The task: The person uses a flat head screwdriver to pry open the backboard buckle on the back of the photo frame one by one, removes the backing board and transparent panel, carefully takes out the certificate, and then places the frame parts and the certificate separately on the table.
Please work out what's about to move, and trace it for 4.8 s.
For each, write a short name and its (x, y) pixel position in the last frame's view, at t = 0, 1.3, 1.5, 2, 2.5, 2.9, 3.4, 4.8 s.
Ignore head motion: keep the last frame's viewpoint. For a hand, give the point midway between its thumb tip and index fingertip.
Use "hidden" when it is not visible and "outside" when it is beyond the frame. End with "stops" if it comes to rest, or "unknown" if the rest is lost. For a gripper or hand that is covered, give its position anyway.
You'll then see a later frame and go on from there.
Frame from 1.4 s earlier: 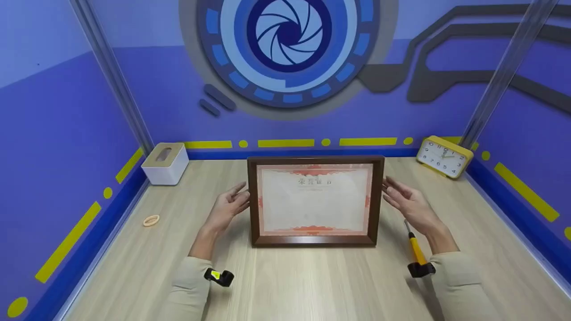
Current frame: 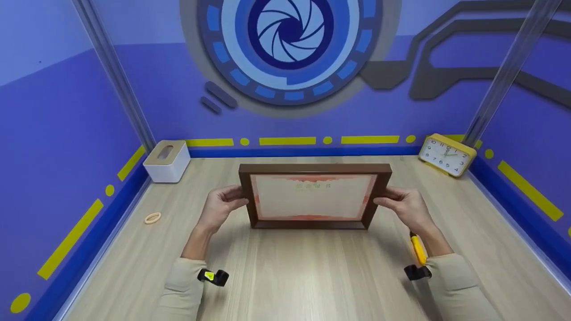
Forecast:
brown wooden photo frame: (313, 196) (315, 213) (313, 220) (310, 235) stops
left hand: (252, 197) (257, 210) (255, 218) (257, 235) (258, 238) (257, 238) (258, 238) (256, 229)
right hand: (376, 196) (374, 209) (374, 216) (367, 234) (369, 233) (368, 233) (368, 234) (413, 240)

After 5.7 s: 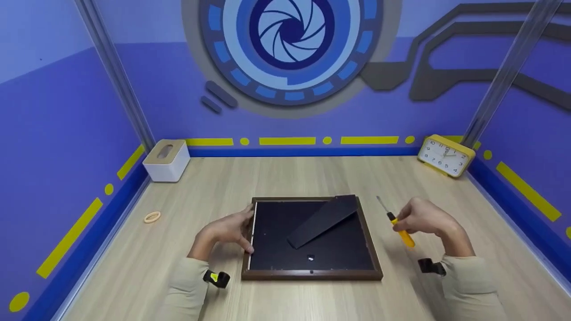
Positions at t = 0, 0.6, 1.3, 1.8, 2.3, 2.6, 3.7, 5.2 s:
yellow-handled flat head screwdriver: (397, 224) (351, 219) (295, 236) (279, 236) (281, 233) (280, 235) hidden hidden
right hand: (396, 232) (353, 225) (299, 239) (281, 241) (285, 237) (283, 237) (269, 229) (240, 220)

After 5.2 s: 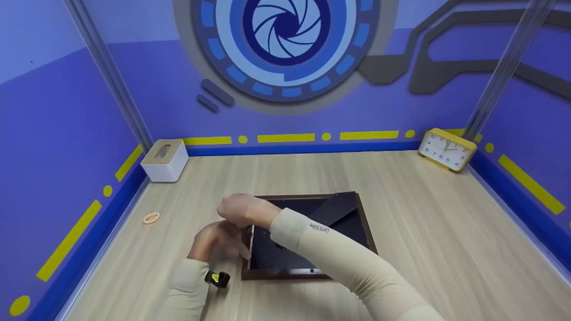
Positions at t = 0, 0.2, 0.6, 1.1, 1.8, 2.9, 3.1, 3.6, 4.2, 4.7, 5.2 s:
yellow-handled flat head screwdriver: hidden hidden hidden (306, 222) (302, 224) (290, 224) (290, 225) (286, 223) (285, 214) (284, 196) (286, 195)
right hand: (239, 219) (241, 220) (268, 224) (307, 227) (303, 224) (290, 226) (291, 224) (287, 222) (285, 213) (283, 202) (286, 198)

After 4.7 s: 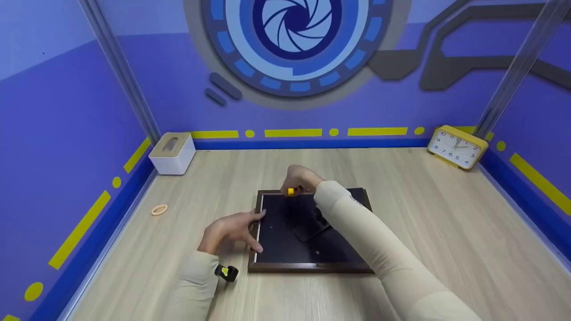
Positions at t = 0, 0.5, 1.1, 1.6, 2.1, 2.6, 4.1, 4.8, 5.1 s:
yellow-handled flat head screwdriver: (291, 191) (293, 190) hidden hidden (286, 180) (284, 174) (315, 200) (293, 219) (286, 225)
right hand: (290, 197) (293, 193) (292, 202) (291, 197) (289, 189) (291, 184) (313, 206) (293, 219) (285, 224)

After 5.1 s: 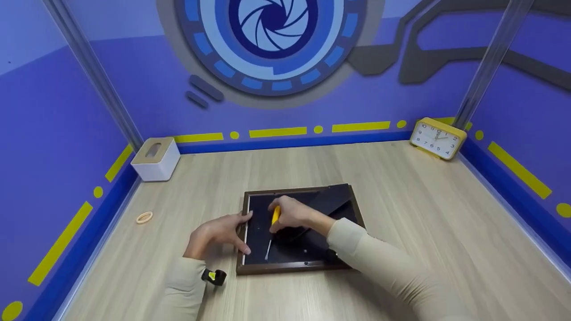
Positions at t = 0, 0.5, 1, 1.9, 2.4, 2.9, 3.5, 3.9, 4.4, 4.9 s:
yellow-handled flat head screwdriver: (273, 226) (271, 228) (271, 227) (265, 230) (264, 229) (262, 220) (258, 238) (267, 232) stops
right hand: (273, 224) (271, 226) (271, 225) (265, 223) (264, 222) (262, 230) (259, 237) (264, 223) (262, 228) (264, 227)

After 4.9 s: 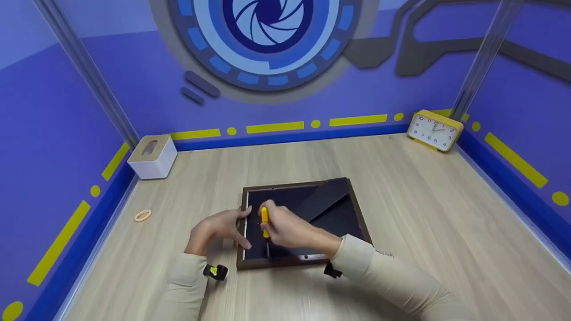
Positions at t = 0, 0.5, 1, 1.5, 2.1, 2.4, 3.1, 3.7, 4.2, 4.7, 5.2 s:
yellow-handled flat head screwdriver: (266, 228) (261, 231) (254, 234) (253, 239) (337, 207) (334, 218) stops
right hand: (263, 222) (261, 228) (259, 242) (259, 247) (337, 195) (335, 203) (337, 207) (336, 207) stops

